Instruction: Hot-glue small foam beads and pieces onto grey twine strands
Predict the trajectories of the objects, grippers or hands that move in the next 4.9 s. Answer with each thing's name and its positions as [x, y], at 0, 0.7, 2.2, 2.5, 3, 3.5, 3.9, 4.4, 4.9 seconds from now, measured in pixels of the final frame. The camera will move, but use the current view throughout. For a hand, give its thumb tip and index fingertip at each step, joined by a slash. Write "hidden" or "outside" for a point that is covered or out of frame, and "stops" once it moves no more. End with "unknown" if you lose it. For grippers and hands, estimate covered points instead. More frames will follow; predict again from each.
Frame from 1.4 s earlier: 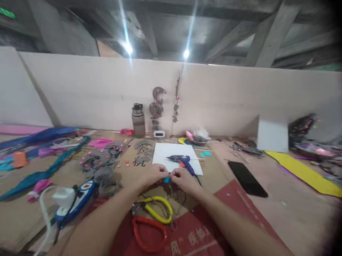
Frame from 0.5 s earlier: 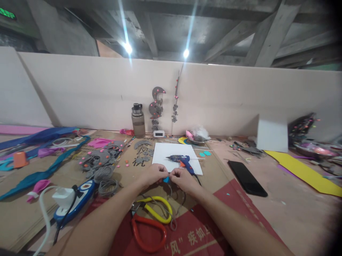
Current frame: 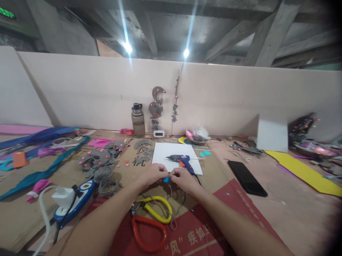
grey twine strand with teal foam piece: [166, 179] [166, 179] [168, 168] [170, 166] [172, 168] [170, 171] [171, 171] [173, 166] [173, 168]
left hand: [166, 176]/[167, 178] [166, 176]/[167, 178] [169, 164]/[168, 166] [171, 164]/[169, 165] [173, 167]/[170, 168] [170, 169]/[169, 170] [170, 169]/[169, 170] [172, 168]/[172, 167] [172, 169]/[176, 169]
right hand: [171, 178]/[172, 180] [171, 178]/[172, 180] [174, 165]/[172, 169] [174, 166]/[173, 167] [177, 167]/[175, 167] [176, 170]/[175, 172] [176, 169]/[174, 172] [177, 165]/[175, 168] [175, 169]/[174, 170]

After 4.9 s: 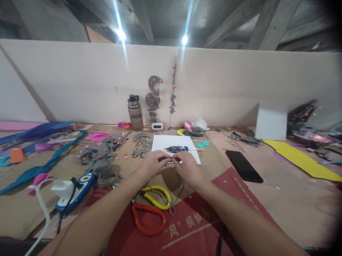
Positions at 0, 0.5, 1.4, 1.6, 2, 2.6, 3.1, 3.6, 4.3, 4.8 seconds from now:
grey twine strand with teal foam piece: [171, 159] [168, 157] [160, 146] [158, 146] stops
blue hot glue gun: [178, 149] [178, 149] [179, 152] [181, 142] [181, 139] [175, 143] stops
left hand: [170, 160]/[174, 160] [168, 155]/[167, 156] [158, 145]/[156, 145] stops
right hand: [173, 160]/[172, 161] [173, 158]/[171, 160] [186, 159]/[187, 158] [186, 153]/[187, 149] [182, 152]/[182, 147] [177, 155]/[175, 150] stops

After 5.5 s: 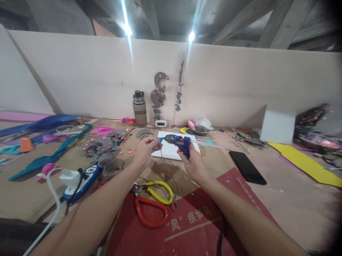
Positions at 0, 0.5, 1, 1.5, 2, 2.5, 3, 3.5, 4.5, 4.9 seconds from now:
grey twine strand with teal foam piece: [160, 141] [161, 142] [161, 141] [160, 141] [160, 141] [166, 144] [171, 149] [174, 150] stops
blue hot glue gun: [180, 142] [179, 143] [179, 142] [180, 142] [183, 143] [183, 149] stops
left hand: [160, 140]/[157, 141] [161, 141]/[159, 142] [161, 141]/[159, 142] [160, 140]/[157, 141] [160, 140]/[158, 140] [164, 144]/[164, 144] [171, 150]/[172, 149] [175, 150]/[174, 150] stops
right hand: [180, 152]/[180, 146] [180, 153]/[179, 147] [179, 153]/[179, 146] [181, 152]/[180, 146] [183, 151]/[184, 148] [186, 153]/[189, 152] [173, 153]/[176, 151] [178, 150]/[178, 152] [177, 150]/[180, 157] [178, 151]/[181, 158]

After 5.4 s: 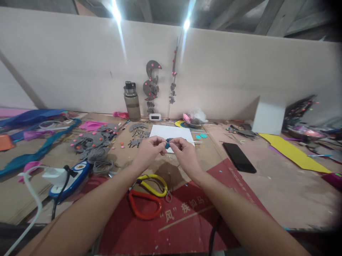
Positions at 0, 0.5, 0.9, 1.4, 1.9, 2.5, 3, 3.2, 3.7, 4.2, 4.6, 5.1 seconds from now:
grey twine strand with teal foam piece: [167, 146] [169, 146] [168, 148] [168, 150] [165, 147] [147, 130] [143, 124] [152, 131] stops
blue hot glue gun: [175, 140] [175, 140] [175, 140] [175, 140] [175, 140] [175, 140] [177, 143] [177, 144] [181, 131] [173, 138] [172, 139] [171, 139]
left hand: [168, 143]/[167, 144] [169, 145]/[170, 145] [170, 144]/[170, 148] [170, 146]/[171, 148] [166, 147]/[166, 148] [147, 128]/[146, 130] [143, 124]/[142, 124] [151, 128]/[151, 130] stops
right hand: [171, 144]/[171, 145] [173, 143]/[173, 147] [172, 146]/[172, 149] [172, 147]/[171, 149] [170, 148]/[167, 145] [161, 157]/[160, 166] [181, 147]/[186, 146] [183, 151]/[184, 149] [178, 143]/[176, 137] [170, 147]/[170, 144] stops

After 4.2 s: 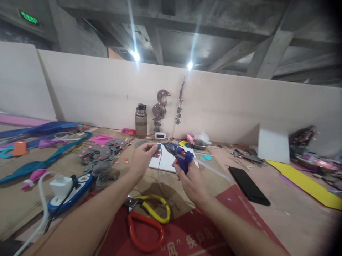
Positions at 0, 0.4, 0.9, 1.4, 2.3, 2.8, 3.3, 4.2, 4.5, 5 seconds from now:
grey twine strand with teal foam piece: [159, 146] [160, 147] [160, 147] [160, 147] [159, 147] [160, 147] [159, 147] [157, 147] [163, 150] [168, 155]
blue hot glue gun: [181, 154] [179, 155] [178, 155] [179, 155] [179, 154] [179, 155] [179, 155] [181, 154] [180, 157] [177, 161]
left hand: [158, 145]/[159, 147] [159, 145]/[159, 147] [160, 146]/[160, 147] [159, 146]/[159, 147] [158, 145]/[158, 147] [159, 146]/[159, 148] [158, 145]/[158, 147] [157, 144]/[157, 146] [163, 148]/[162, 150] [167, 155]/[168, 156]
right hand: [176, 164]/[175, 161] [176, 165]/[174, 160] [175, 165]/[174, 162] [175, 165]/[174, 162] [175, 165]/[174, 164] [175, 166]/[174, 163] [175, 166]/[174, 163] [179, 163]/[177, 161] [177, 163]/[180, 166] [180, 161]/[180, 160]

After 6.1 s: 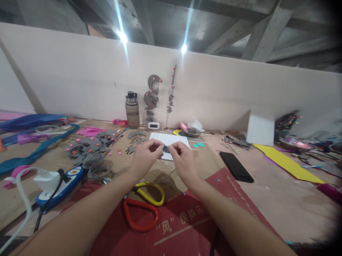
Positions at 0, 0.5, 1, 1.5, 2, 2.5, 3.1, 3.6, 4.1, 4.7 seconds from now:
grey twine strand with teal foam piece: [166, 149] [166, 149] [167, 150] [166, 154] [165, 152] [165, 152] [167, 153] [165, 153] [164, 150] [147, 135]
left hand: [164, 146]/[164, 147] [164, 147]/[165, 149] [166, 148]/[168, 150] [166, 152]/[168, 153] [165, 150]/[164, 152] [166, 150]/[165, 151] [168, 151]/[168, 153] [166, 152]/[166, 154] [165, 148]/[163, 150] [146, 133]/[145, 134]
right hand: [170, 146]/[170, 153] [170, 147]/[169, 151] [172, 148]/[170, 151] [170, 153]/[169, 155] [171, 152]/[169, 152] [170, 151]/[171, 156] [171, 151]/[170, 154] [170, 152]/[168, 152] [169, 152]/[168, 154] [176, 147]/[176, 148]

